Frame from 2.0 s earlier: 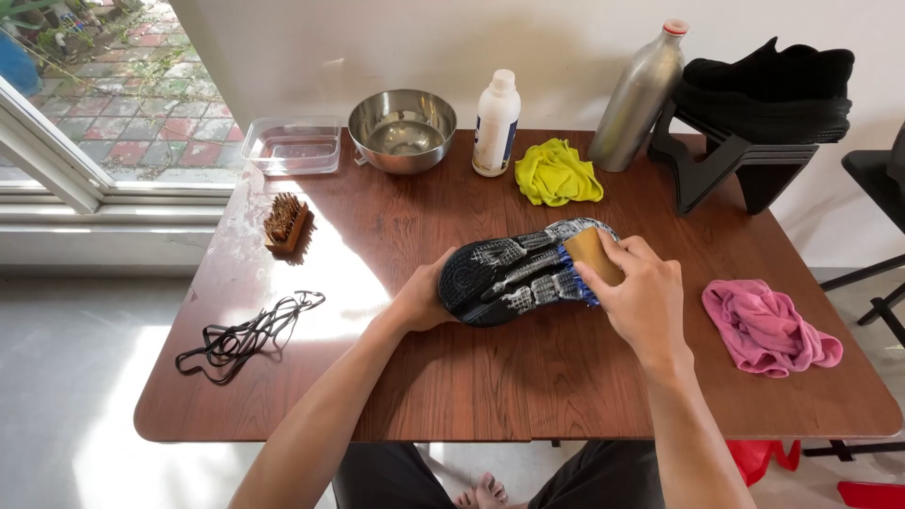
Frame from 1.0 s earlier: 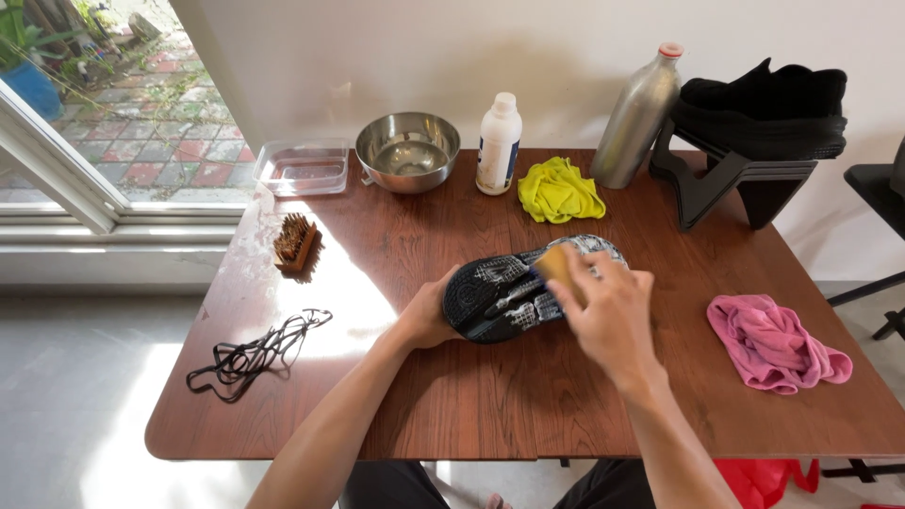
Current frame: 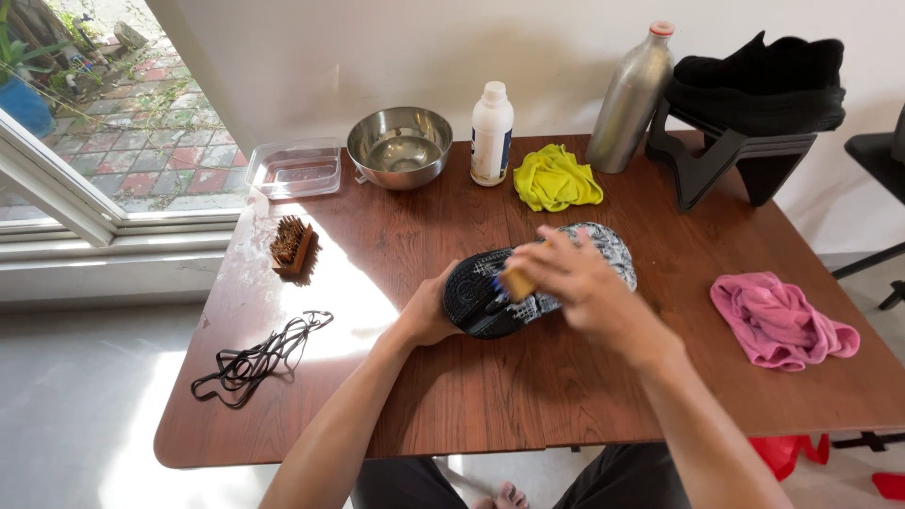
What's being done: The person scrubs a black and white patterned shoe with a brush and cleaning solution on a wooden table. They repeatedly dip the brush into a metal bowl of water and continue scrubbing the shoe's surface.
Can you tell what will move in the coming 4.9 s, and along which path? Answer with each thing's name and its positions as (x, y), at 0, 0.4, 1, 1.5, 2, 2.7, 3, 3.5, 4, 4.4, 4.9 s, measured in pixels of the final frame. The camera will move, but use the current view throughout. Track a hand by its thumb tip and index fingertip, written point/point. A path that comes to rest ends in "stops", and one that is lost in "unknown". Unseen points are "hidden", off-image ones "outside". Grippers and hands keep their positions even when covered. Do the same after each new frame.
wooden brush with blue bristles: (522, 281) (525, 273) (529, 270) (532, 281) (532, 285) (596, 234) (505, 262) (561, 245) (596, 236) (613, 240) (594, 224)
right hand: (534, 287)/(501, 262) (528, 289)/(508, 257) (522, 291)/(517, 260) (530, 300)/(521, 269) (527, 302)/(518, 272) (585, 241)/(591, 213) (492, 272)/(491, 242) (547, 250)/(552, 221) (585, 246)/(595, 214) (607, 245)/(621, 216) (583, 237)/(600, 201)

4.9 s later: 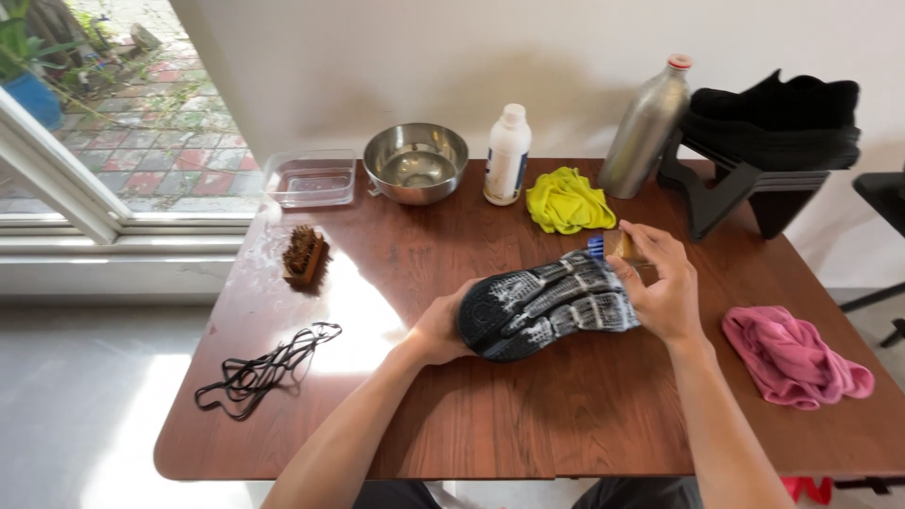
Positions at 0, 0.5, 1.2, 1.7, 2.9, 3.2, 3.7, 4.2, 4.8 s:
black shoe with soapy patterned sole: (549, 305) (532, 307) (488, 279) (544, 293) (581, 304) (559, 304) (572, 310) (562, 303) (571, 304)
wooden brush with blue bristles: (615, 246) (421, 158) (314, 190) (334, 183) (333, 126) (374, 79) (580, 214) (543, 276) (553, 280)
left hand: (496, 360)/(492, 280) (483, 352)/(489, 275) (391, 332)/(392, 361) (472, 347)/(468, 345) (506, 347)/(509, 301) (504, 345)/(514, 278) (517, 363)/(520, 282) (526, 354)/(519, 288) (525, 355)/(518, 282)
right hand: (604, 258)/(622, 224) (429, 168)/(416, 142) (335, 185)/(307, 182) (337, 188)/(327, 174) (342, 121)/(341, 102) (383, 83)/(387, 61) (604, 214)/(586, 178) (563, 281)/(538, 258) (546, 305)/(532, 261)

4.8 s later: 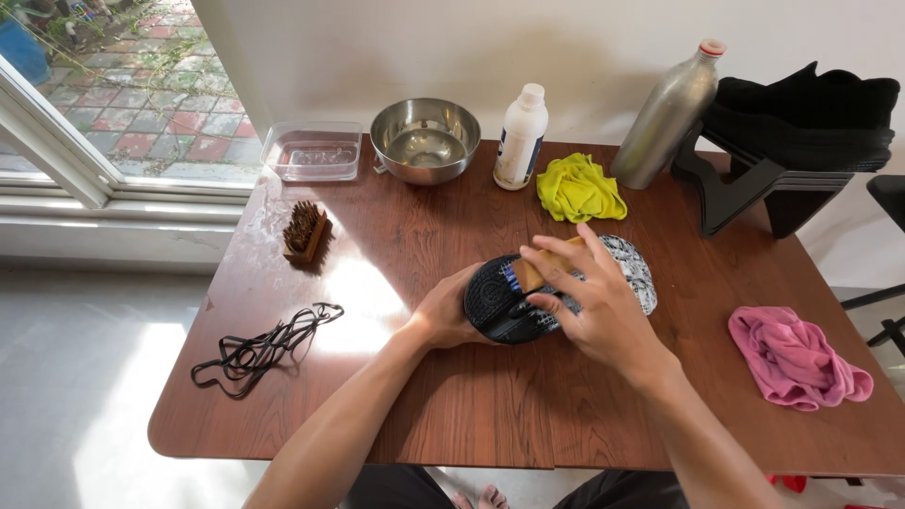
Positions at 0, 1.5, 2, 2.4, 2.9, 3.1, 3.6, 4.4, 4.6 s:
wooden brush with blue bristles: (537, 269) (601, 246) (619, 233) (633, 240) (635, 242) (637, 245) (607, 256) (625, 252) (639, 247)
right hand: (529, 294)/(518, 248) (608, 262)/(605, 229) (626, 250)/(631, 214) (637, 260)/(646, 220) (629, 260)/(642, 221) (628, 255)/(640, 225) (589, 275)/(601, 243) (609, 266)/(620, 236) (619, 259)/(634, 231)

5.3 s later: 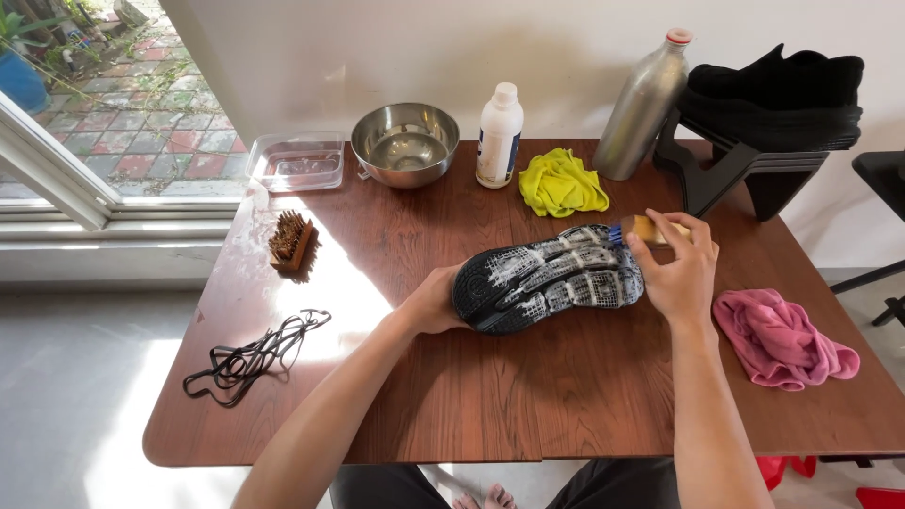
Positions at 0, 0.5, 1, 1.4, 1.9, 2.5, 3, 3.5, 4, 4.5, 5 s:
black shoe with soapy patterned sole: (547, 279) (549, 282) (546, 283) (538, 285) (535, 279) (527, 279) (525, 276) (526, 278) (525, 277) (532, 285) (537, 282)
wooden brush with blue bristles: (645, 230) (631, 225) (618, 230) (554, 240) (537, 242) (535, 248) (529, 240) (530, 237) (526, 230) (524, 236) (546, 235)
left hand: (491, 328)/(492, 270) (492, 330)/(495, 259) (493, 330)/(497, 257) (495, 333)/(499, 256) (492, 332)/(496, 270) (495, 341)/(493, 246) stops
right hand: (628, 238)/(650, 211) (621, 227)/(638, 202) (603, 237)/(619, 209) (534, 262)/(542, 228) (523, 270)/(529, 230) (549, 264)/(541, 226) (539, 265)/(530, 228) (534, 257)/(526, 226) (533, 254)/(522, 217) (537, 246)/(514, 220) (567, 247)/(546, 224)

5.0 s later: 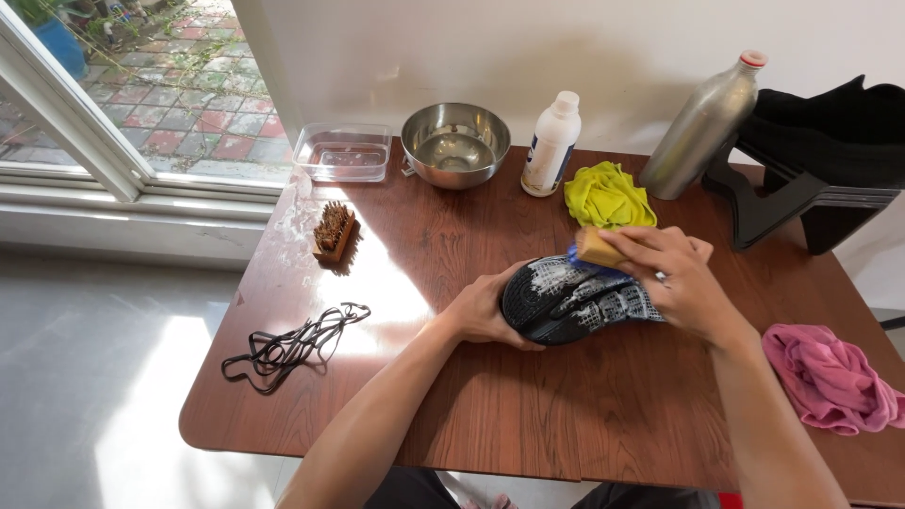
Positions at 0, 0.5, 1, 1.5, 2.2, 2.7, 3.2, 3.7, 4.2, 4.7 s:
black shoe with soapy patterned sole: (584, 297) (586, 292) (588, 297) (582, 293) (592, 285) (597, 276) stops
wooden brush with blue bristles: (597, 250) (600, 249) (555, 269) (564, 257) (531, 251) (513, 277) (509, 299) (509, 287) (507, 289) (513, 278)
left hand: (540, 348)/(546, 257) (536, 344)/(541, 260) (538, 345)/(540, 261) (540, 346)/(543, 260) (547, 342)/(545, 275) (553, 343)/(550, 277) (548, 333)/(548, 283) (545, 335)/(547, 281) (544, 339)/(537, 281) (544, 337)/(537, 287)
right hand: (617, 264)/(598, 238) (620, 265)/(601, 236) (578, 285)/(556, 258) (574, 276)/(556, 241) (517, 275)/(514, 248) (499, 312)/(488, 288) (505, 333)/(484, 310) (500, 322)/(479, 299) (498, 326)/(479, 304) (506, 318)/(485, 296)

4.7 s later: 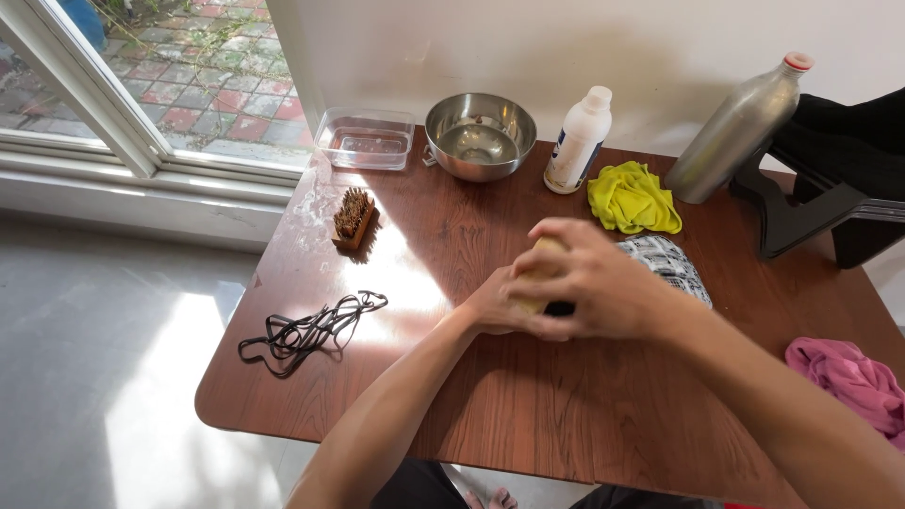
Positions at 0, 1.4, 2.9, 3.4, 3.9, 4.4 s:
black shoe with soapy patterned sole: (619, 277) (616, 276) (616, 279) (604, 287) stops
wooden brush with blue bristles: (536, 274) (531, 267) (583, 274) (549, 236) (529, 245) (527, 270)
right hand: (527, 314)/(507, 291) (518, 312)/(500, 294) (566, 296)/(565, 262) (529, 272)/(517, 248) (515, 286)/(494, 266) (521, 308)/(497, 289)

